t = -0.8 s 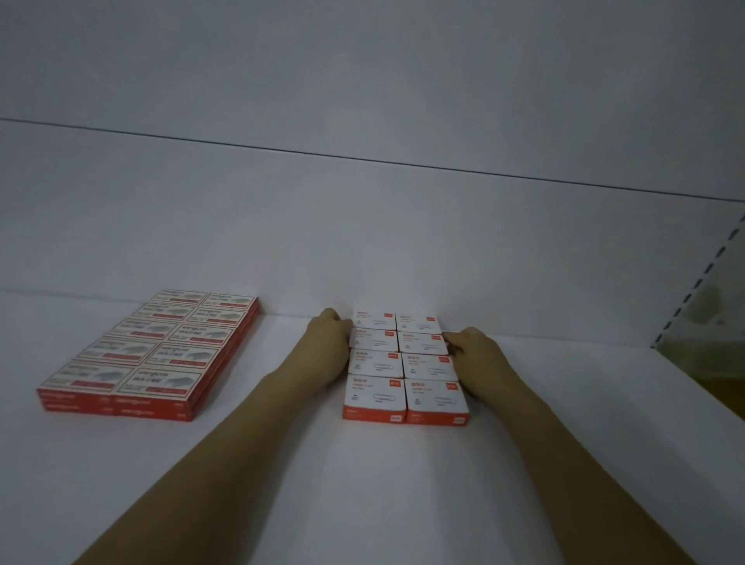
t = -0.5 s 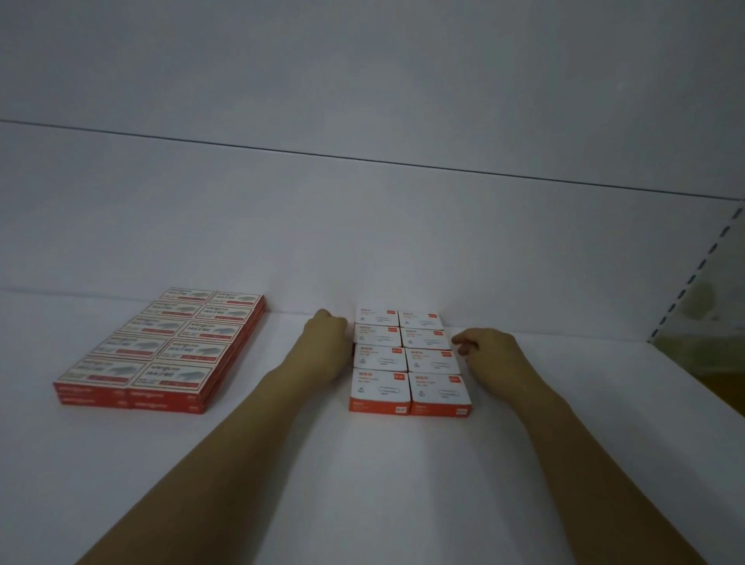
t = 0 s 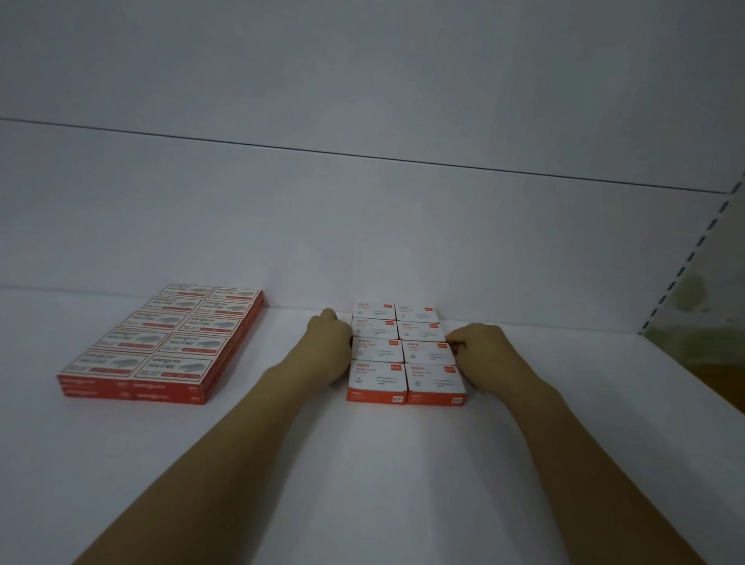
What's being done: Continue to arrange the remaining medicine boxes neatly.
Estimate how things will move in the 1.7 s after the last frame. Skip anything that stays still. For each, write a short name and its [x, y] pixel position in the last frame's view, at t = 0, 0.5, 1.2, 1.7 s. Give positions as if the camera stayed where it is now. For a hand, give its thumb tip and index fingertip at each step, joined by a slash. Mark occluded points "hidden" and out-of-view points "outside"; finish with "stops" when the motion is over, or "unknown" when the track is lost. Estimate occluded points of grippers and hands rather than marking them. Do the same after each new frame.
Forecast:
left hand: [348, 337]/[348, 337] [346, 352]/[348, 347] [323, 352]/[322, 353] [334, 369]/[340, 370]
right hand: [451, 344]/[439, 347] [462, 357]/[450, 363] [478, 362]/[459, 352] [470, 382]/[465, 394]

